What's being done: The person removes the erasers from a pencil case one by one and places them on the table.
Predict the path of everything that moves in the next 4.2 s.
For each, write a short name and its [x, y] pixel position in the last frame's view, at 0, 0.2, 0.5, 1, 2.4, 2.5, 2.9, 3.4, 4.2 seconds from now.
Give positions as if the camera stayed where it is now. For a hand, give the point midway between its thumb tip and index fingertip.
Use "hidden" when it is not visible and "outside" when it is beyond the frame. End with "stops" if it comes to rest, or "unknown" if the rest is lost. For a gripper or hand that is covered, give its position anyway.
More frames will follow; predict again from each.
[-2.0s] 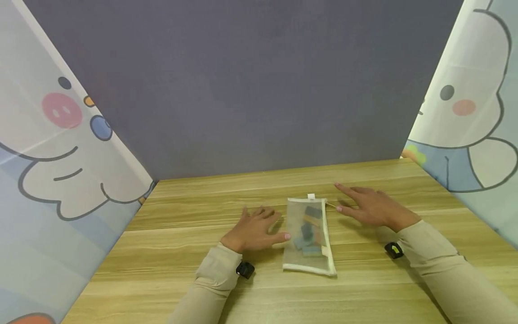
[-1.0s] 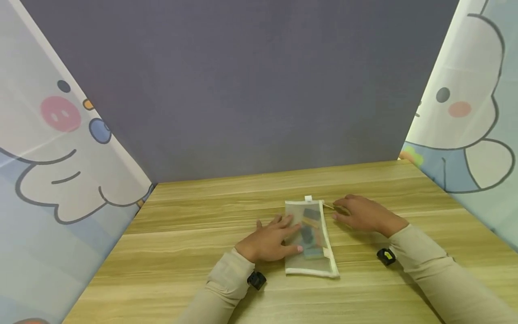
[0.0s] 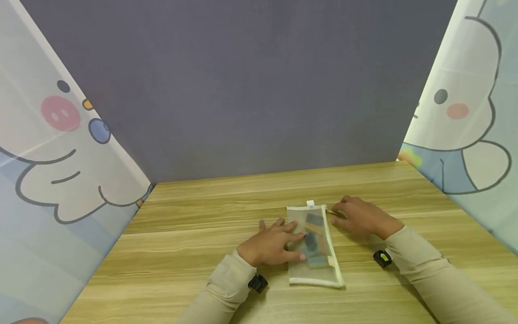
left hand: [308, 250] [308, 247] [308, 246] [310, 234] [319, 234] stops

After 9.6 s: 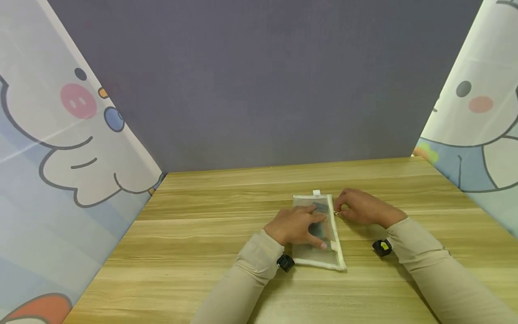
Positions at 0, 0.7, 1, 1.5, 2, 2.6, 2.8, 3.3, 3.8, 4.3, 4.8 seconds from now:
translucent mesh pencil case: [316, 231] [315, 230] [316, 231] [315, 230] [315, 228] [314, 226] [314, 224] [314, 223] [309, 218] stops
left hand: [330, 235] [330, 232] [330, 231] [330, 229] [329, 228] [327, 224] [326, 222] [325, 220] [319, 214] stops
right hand: [340, 218] [341, 220] [340, 220] [341, 220] [341, 221] [340, 221] [340, 222] [340, 222] [338, 228] [339, 231] [341, 237]

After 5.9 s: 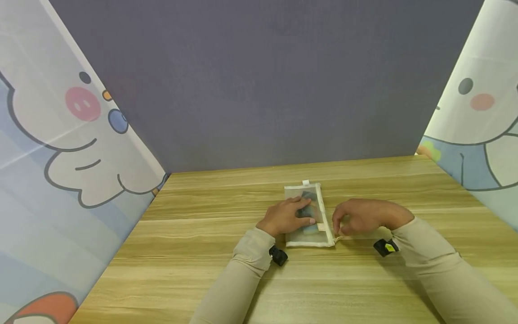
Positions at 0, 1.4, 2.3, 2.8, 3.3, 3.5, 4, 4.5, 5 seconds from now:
translucent mesh pencil case: [307, 215] [312, 222] [313, 223] [314, 224] [313, 222] stops
left hand: [315, 212] [319, 213] [340, 223] [344, 224] [339, 217] [335, 212] [326, 208] [319, 205] [311, 208]
right hand: [341, 237] [331, 214] [331, 223] stops

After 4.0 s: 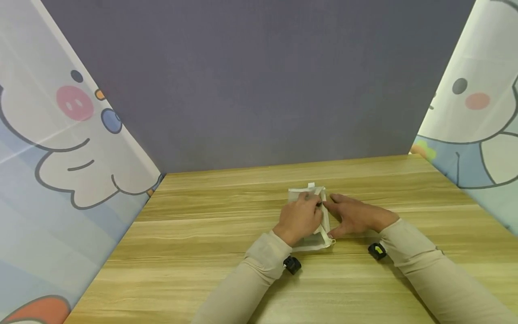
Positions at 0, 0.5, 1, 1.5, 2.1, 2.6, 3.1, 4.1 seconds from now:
left hand: [322, 207] [315, 204] [307, 207] [304, 208] [304, 214] stops

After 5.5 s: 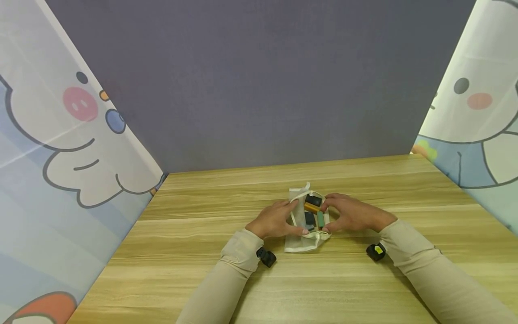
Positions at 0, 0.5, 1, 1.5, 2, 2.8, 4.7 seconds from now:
green eraser: [321, 220] [321, 220] [321, 220] [321, 220] [322, 219] [322, 217] [330, 199]
right hand: [324, 225] [325, 226] [324, 226] [324, 226] [324, 226] [324, 226] [334, 205]

